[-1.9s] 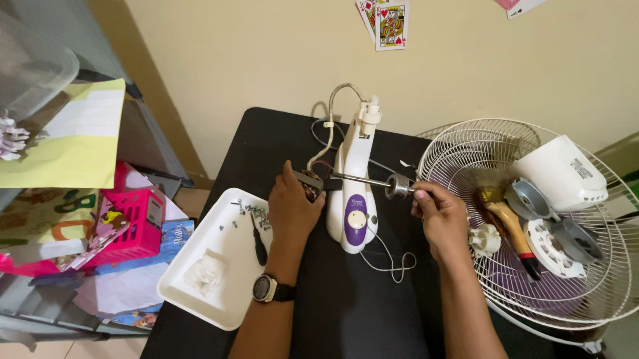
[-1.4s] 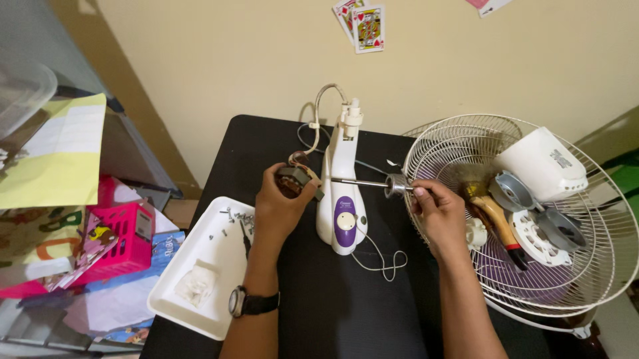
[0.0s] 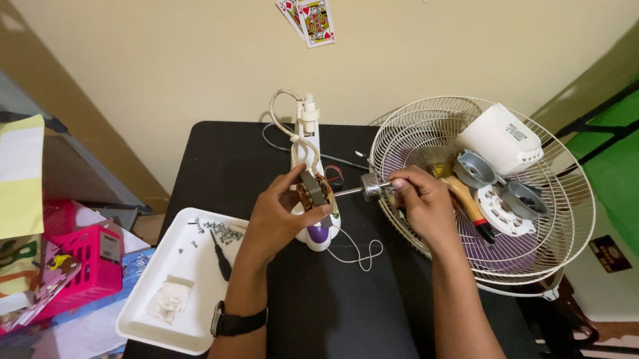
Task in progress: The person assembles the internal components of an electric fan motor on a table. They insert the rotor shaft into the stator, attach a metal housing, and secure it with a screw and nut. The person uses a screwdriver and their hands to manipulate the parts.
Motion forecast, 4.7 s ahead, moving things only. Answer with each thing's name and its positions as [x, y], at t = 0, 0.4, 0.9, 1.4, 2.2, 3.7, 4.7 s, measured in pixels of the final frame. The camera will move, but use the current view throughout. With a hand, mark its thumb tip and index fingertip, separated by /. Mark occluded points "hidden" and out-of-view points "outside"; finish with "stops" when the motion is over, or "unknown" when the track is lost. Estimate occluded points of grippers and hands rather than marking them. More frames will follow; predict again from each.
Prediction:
motor stator with copper windings: [313, 190] [313, 189] [319, 194] [319, 197] [321, 200] [290, 227] [296, 247]
metal rotor with shaft: [370, 186] [358, 187] [346, 190] [338, 197] [327, 204] [302, 228] [309, 246]
left hand: [329, 210]/[305, 166] [327, 208]/[307, 163] [331, 215]/[313, 168] [329, 222]/[309, 172] [334, 225]/[315, 175] [302, 253]/[285, 198] [306, 273]/[294, 221]
right hand: [393, 181]/[387, 180] [382, 183]/[377, 183] [371, 186]/[366, 185] [364, 191]/[357, 189] [356, 198]/[350, 192] [325, 221]/[317, 216] [327, 240]/[320, 236]

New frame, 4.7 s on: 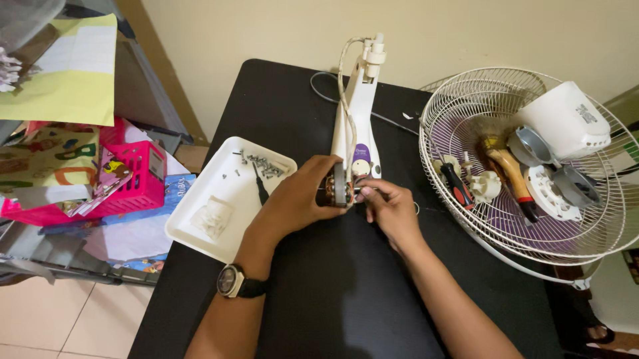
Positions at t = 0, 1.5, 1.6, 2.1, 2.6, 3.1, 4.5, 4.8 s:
motor stator with copper windings: [338, 185] [301, 124] [292, 117] [290, 124] [289, 127] [297, 125] hidden [273, 118]
metal rotor with shaft: [348, 188] [313, 126] [305, 119] [301, 124] [297, 126] [283, 119] stops
grey metal motor housing with rod: [577, 186] [577, 186] [577, 186] [577, 186] [577, 186] [577, 186] [607, 190] [602, 183]
left hand: [344, 212]/[340, 159] [297, 145]/[295, 87] [290, 134]/[286, 78] [282, 129]/[280, 80] [279, 133]/[274, 83] [311, 109]/[313, 87] [586, 173]/[600, 158] [575, 167]/[592, 151]
right hand: [364, 189]/[357, 184] [327, 127]/[319, 120] [318, 118]/[310, 113] [305, 116]/[299, 114] [302, 129]/[298, 112] [344, 134]/[341, 126] [614, 187]/[627, 181] [583, 185]/[619, 169]

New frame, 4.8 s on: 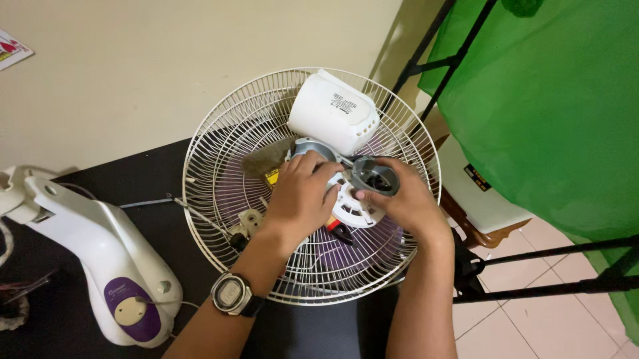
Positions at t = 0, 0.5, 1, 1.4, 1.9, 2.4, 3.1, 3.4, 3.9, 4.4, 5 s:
grey metal motor housing with rod: [375, 177] [372, 178] [391, 174] [380, 165] [289, 189] [147, 258] [55, 347] [80, 326] [87, 337] [95, 337] [90, 332]
small black shaft spacer: hidden [372, 184] [372, 184] [324, 193] [255, 206] [66, 307] outside outside outside outside [28, 349]
left hand: [337, 188]/[340, 167] [326, 192]/[327, 172] [328, 192]/[327, 171] [327, 185]/[326, 161] [263, 212]/[255, 186] [130, 279]/[109, 259] outside outside/[14, 345] outside/[28, 346] outside/[31, 349] [66, 331]/[63, 318]
right hand: [357, 199]/[376, 162] [365, 200]/[382, 166] [379, 198]/[397, 162] [371, 193]/[388, 157] [295, 224]/[297, 184] [189, 280]/[183, 253] outside/[96, 339] [106, 342]/[115, 320] [112, 349]/[117, 332] [115, 347]/[122, 330] [107, 349]/[113, 330]

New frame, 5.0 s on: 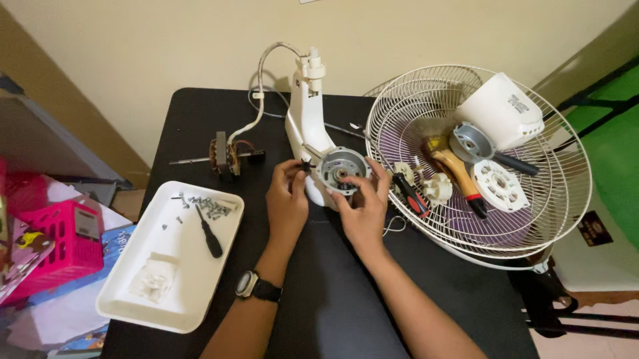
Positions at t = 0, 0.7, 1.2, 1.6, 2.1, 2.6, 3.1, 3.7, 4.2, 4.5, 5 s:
metal rotor with shaft: [225, 158] [225, 158] [225, 158] [225, 158] [225, 158] [237, 157] [238, 155] [245, 157] stops
grey metal motor housing with rod: [343, 172] [296, 183] [290, 189] [282, 191] [281, 194] stops
small black shaft spacer: [305, 166] [243, 184] [246, 195] [208, 197] [153, 168] [160, 158] [140, 162] [146, 160] [145, 159] [143, 160] [156, 161]
left hand: [302, 173]/[299, 165] [243, 193]/[238, 180] [246, 203]/[242, 188] [212, 205]/[207, 189] [163, 178]/[153, 165] [164, 169]/[157, 155] [153, 169]/[142, 157] [154, 168]/[149, 153] [154, 169]/[150, 148] [152, 170]/[150, 151] [164, 173]/[160, 154]
right hand: [330, 193]/[342, 181] [283, 206]/[292, 193] [277, 218]/[286, 198] [282, 208]/[289, 182] [222, 188]/[218, 146] [236, 167]/[233, 145] [236, 162]/[229, 147] [241, 155]/[237, 148] stops

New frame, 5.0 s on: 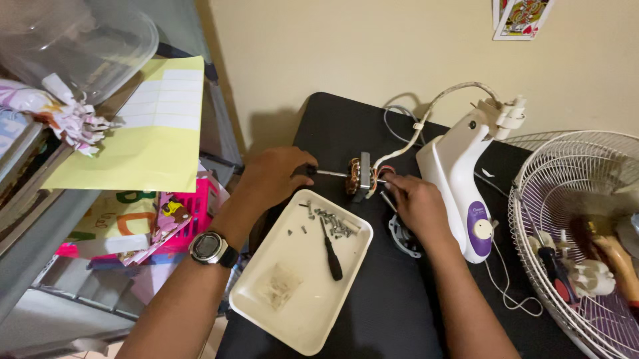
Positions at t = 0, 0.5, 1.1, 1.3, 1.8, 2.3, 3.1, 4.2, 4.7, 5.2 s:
small black shaft spacer: [310, 171] [342, 175] [346, 175] hidden hidden hidden hidden hidden hidden hidden
left hand: [311, 183]/[312, 164] [340, 186]/[343, 170] [342, 180]/[340, 168] [345, 180]/[343, 171] [346, 180]/[349, 171] [348, 184]/[352, 162] [350, 187]/[352, 164] [399, 254]/[402, 237] [393, 246]/[397, 230] [372, 197]/[365, 169]
right hand: [388, 186]/[386, 176] [389, 189]/[386, 178] [388, 189]/[386, 177] [390, 187]/[386, 176] [391, 188]/[386, 176] [394, 185]/[392, 178] [390, 188]/[390, 179] [421, 257]/[420, 244] [429, 238]/[427, 231] [398, 222]/[401, 206]

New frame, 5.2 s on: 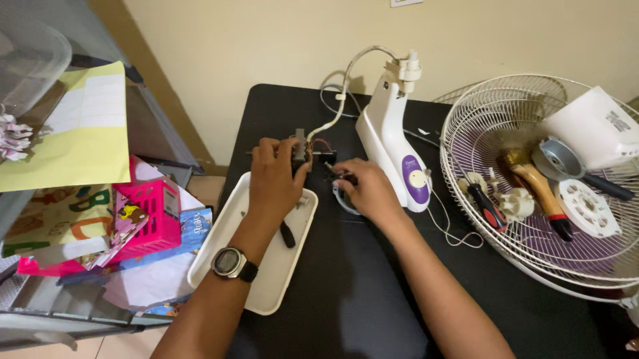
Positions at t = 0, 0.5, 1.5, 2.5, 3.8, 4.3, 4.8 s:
metal rotor with shaft: [303, 154] [306, 150] [323, 156] [352, 160] [371, 155] [364, 161] [395, 154]
left hand: [307, 166]/[294, 141] [313, 161]/[291, 128] [309, 160]/[292, 131] [313, 161]/[299, 130] [306, 161]/[288, 131] [343, 173]/[336, 154] [400, 170]/[393, 136]
right hand: [335, 185]/[336, 169] [325, 162]/[322, 147] [349, 158]/[345, 155] [382, 167]/[372, 160] [395, 148]/[389, 149] [387, 155]/[383, 155] [420, 146]/[413, 152]

